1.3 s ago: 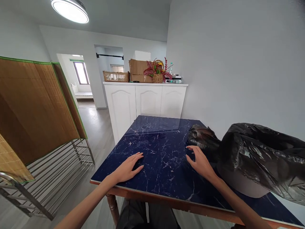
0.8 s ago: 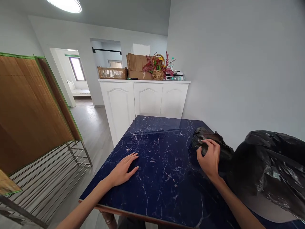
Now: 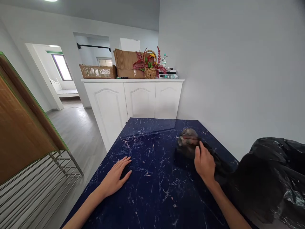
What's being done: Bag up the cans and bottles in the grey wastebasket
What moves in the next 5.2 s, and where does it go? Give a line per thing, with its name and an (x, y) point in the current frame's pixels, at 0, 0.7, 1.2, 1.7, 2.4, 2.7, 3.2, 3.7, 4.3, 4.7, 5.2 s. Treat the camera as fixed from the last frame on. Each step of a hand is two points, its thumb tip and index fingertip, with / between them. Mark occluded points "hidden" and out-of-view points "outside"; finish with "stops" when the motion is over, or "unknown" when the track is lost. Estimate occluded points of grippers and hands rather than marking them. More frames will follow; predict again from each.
black plastic bag: (192, 145) (155, 147) (150, 143) (148, 147) (151, 148) (150, 149) (145, 150) (144, 155) (147, 154) (147, 153) (144, 157)
orange soda can: hidden hidden hidden hidden hidden hidden hidden (138, 160) (136, 158) (134, 156) (106, 168)
left hand: (131, 173)/(133, 161) (139, 159)/(142, 153) (140, 154)/(143, 149) (137, 154)/(138, 154) (143, 161)/(145, 160) (138, 156)/(139, 161) (126, 148)/(120, 142) (121, 146)/(118, 147) (138, 161)/(139, 158) (141, 163)/(140, 155) (109, 171)/(102, 161)
right hand: (197, 149)/(199, 142) (171, 152)/(167, 153) (151, 160)/(151, 155) (155, 157)/(157, 161) (151, 172)/(152, 169) (153, 169)/(155, 173) (159, 168)/(160, 156) (155, 193)/(152, 191) (152, 195)/(151, 191) stops

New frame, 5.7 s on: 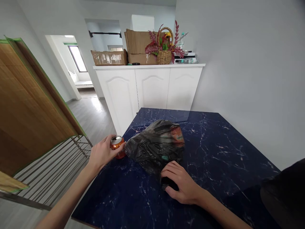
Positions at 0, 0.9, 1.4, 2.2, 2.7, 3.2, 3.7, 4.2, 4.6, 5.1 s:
black plastic bag: (156, 146) (159, 146) (165, 145) (166, 140) (165, 153) (165, 152) (164, 151) (171, 148) (174, 146) (174, 146)
clear bottle with teal cap: hidden (165, 156) (180, 151) (168, 153) (99, 165) (106, 153) stops
left hand: (124, 145)/(116, 139) (151, 159)/(161, 150) (166, 152)/(176, 144) (169, 160)/(174, 144) (104, 165)/(96, 154) (114, 153)/(102, 146) (113, 157)/(94, 143) (141, 187)/(153, 172) (166, 167)/(173, 159) (164, 167)/(168, 157)
right hand: (166, 187)/(161, 181) (160, 181)/(157, 158) (172, 172)/(171, 151) (186, 160)/(186, 143) (185, 174)/(175, 165) (179, 161)/(168, 155) (177, 151)/(172, 139) (187, 137)/(183, 132) (183, 141)/(181, 132) (181, 141)/(176, 135)

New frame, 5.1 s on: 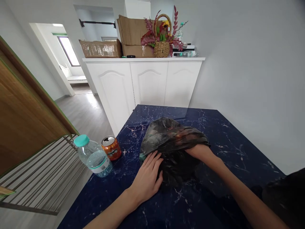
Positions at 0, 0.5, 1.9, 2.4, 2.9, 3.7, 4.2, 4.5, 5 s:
black plastic bag: (173, 148) (172, 141) (168, 157) (167, 157) (166, 156) (167, 162) (168, 165) (167, 168) (165, 161)
orange soda can: (181, 136) (171, 162) (79, 190) stops
clear bottle with teal cap: hidden hidden hidden hidden (158, 151) (177, 159) (124, 133) (120, 133) (121, 131)
left hand: (162, 172)/(166, 160) (166, 175)/(161, 151) (99, 188)/(81, 181) (124, 210)/(129, 201) (141, 169)/(143, 162) unknown
right hand: (180, 142)/(174, 135) (177, 169)/(179, 163) (177, 157)/(163, 149) (167, 153)/(153, 153) (154, 156)/(148, 148) (201, 123)/(175, 118) (115, 131)/(123, 123) (110, 131)/(119, 123) (159, 175)/(154, 146)

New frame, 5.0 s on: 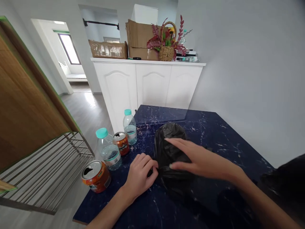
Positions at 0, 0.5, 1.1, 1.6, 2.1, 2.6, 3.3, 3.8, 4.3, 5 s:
black plastic bag: (174, 153) (198, 188) (180, 183) (180, 174) (177, 174) (181, 177) (184, 172) (189, 171) (173, 168) (172, 167)
left hand: (152, 165)/(156, 169) (169, 173)/(176, 169) (163, 166)/(161, 159) (161, 166)/(157, 155) (159, 164)/(157, 149) (163, 177)/(161, 158) (148, 197)/(152, 175) (144, 170)/(140, 177) (138, 175)/(141, 161) (147, 194)/(153, 169)
right hand: (170, 163)/(164, 139) outside/(224, 207) (197, 192)/(187, 172) (195, 178)/(190, 160) (188, 202)/(179, 176) (174, 154)/(176, 144) (226, 219)/(208, 204) (189, 219)/(175, 205) (169, 149)/(163, 144) (162, 141)/(158, 136)

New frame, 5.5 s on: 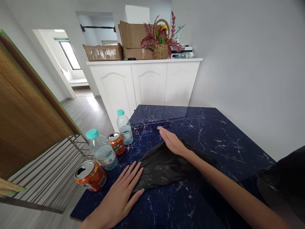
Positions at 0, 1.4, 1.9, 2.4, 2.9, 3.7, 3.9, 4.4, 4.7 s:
black plastic bag: (167, 165) (168, 181) (165, 179) (168, 174) (171, 180) (165, 177) (164, 180) (208, 147) (221, 143)
left hand: (141, 192)/(145, 169) (157, 212)/(167, 190) (166, 220)/(172, 189) (152, 190)/(155, 190) (166, 184)/(172, 174) (149, 185)/(157, 169) (142, 189)/(148, 170) (139, 193)/(143, 174) (139, 192)/(143, 175)
right hand: (160, 135)/(155, 129) (173, 161)/(166, 155) (172, 182)/(168, 162) (174, 205)/(164, 199) (175, 177)/(172, 164) (175, 175)/(173, 166) (176, 178)/(173, 175) (215, 139)/(215, 139) (232, 136)/(229, 130)

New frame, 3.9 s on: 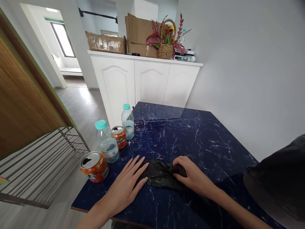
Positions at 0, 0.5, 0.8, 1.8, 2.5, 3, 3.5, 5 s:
black plastic bag: (163, 174) (203, 146) (214, 143) (223, 142) (227, 145) stops
grey wastebasket with black liner: (279, 183) (279, 183) (279, 183) (279, 183) (252, 166) (234, 155) (194, 147) (194, 147)
clear bottle with teal cap: (128, 122) (128, 122) (128, 122) (128, 122) (128, 122) (128, 122) (128, 122) (190, 119)
left hand: (145, 181)/(151, 163) (142, 184)/(146, 166) (142, 183)/(146, 167) (144, 176)/(148, 159) (143, 177)/(147, 163) (142, 179)/(146, 166) (142, 187)/(147, 177) (228, 120)/(223, 107)
right hand: (176, 171)/(174, 169) (211, 139)/(211, 138) (225, 137)/(223, 131) (211, 138)/(218, 137) unknown

